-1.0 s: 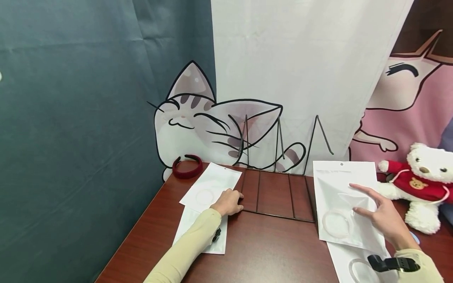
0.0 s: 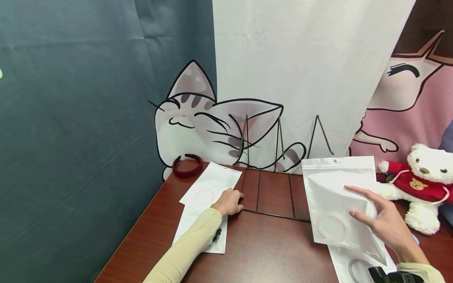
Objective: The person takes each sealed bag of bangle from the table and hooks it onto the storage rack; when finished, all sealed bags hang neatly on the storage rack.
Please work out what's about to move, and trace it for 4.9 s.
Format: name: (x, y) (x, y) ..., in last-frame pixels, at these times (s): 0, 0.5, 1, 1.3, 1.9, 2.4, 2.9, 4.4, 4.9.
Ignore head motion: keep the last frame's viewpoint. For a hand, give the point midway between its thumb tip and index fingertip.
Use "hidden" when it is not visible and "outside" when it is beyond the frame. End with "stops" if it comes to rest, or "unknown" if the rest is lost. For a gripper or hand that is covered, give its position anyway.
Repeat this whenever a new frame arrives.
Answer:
white sealed bag with bangle: (343, 204) (344, 205) (342, 198) (340, 192) (330, 171) (325, 161) (320, 153) stops
white sealed bag with bangle: (355, 263) (355, 263) (355, 263) (355, 263) (355, 263) (355, 263) (355, 263) (356, 250) (355, 250)
right hand: (349, 200) (350, 201) (349, 193) (346, 189) (335, 168) (330, 158) (329, 156) (360, 225) (358, 217)

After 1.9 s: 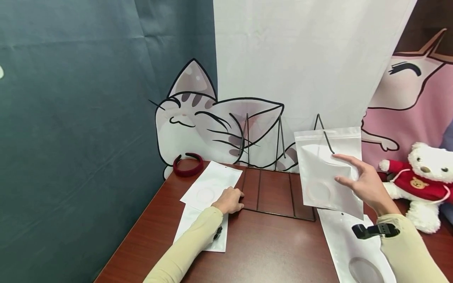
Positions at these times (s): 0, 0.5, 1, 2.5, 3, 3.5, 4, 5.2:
white sealed bag with bangle: (331, 171) (326, 160) (320, 152) stops
white sealed bag with bangle: (353, 248) (353, 248) (353, 248) (356, 249) (355, 248) (354, 242) (344, 234) (286, 189)
right hand: (336, 167) (331, 157) (329, 155) (361, 224) (359, 216) (360, 210) (351, 201) (296, 169)

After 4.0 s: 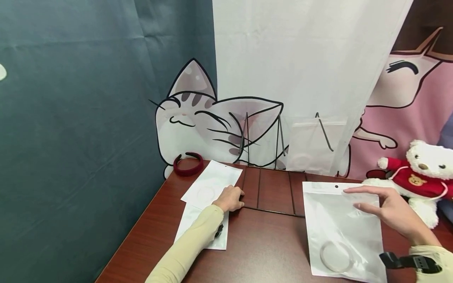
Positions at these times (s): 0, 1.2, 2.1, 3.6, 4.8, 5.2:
white sealed bag with bangle: (343, 230) (286, 186) (281, 161) (280, 149) stops
left hand: (243, 200) (243, 202) (243, 201) (243, 201) (229, 185) (207, 178)
right hand: (350, 198) (295, 167) (289, 142) (305, 178) (304, 206) unknown

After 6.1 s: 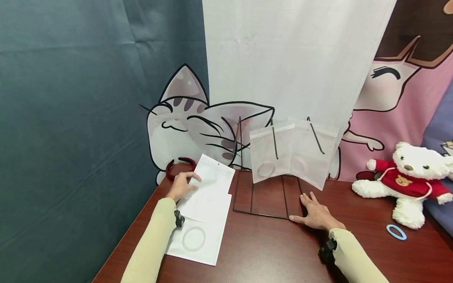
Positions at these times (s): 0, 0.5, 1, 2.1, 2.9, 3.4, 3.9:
white sealed bag with bangle: (206, 189) (209, 184) (221, 191) (225, 180) (231, 166) (232, 157) (235, 152)
left hand: (197, 186) (198, 181) (205, 187) (208, 179) (218, 166) (220, 156) (222, 153)

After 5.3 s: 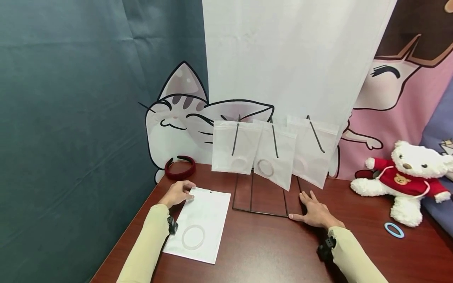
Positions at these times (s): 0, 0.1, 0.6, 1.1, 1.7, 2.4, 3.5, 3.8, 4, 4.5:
white sealed bag with bangle: (199, 223) (199, 223) (201, 222) (211, 217) (225, 209) (233, 189) (232, 183) (232, 181) (232, 180) hidden
left hand: (193, 193) (193, 194) (196, 192) (204, 184) (212, 177) (211, 164) (210, 159) (211, 156) (212, 154) unknown

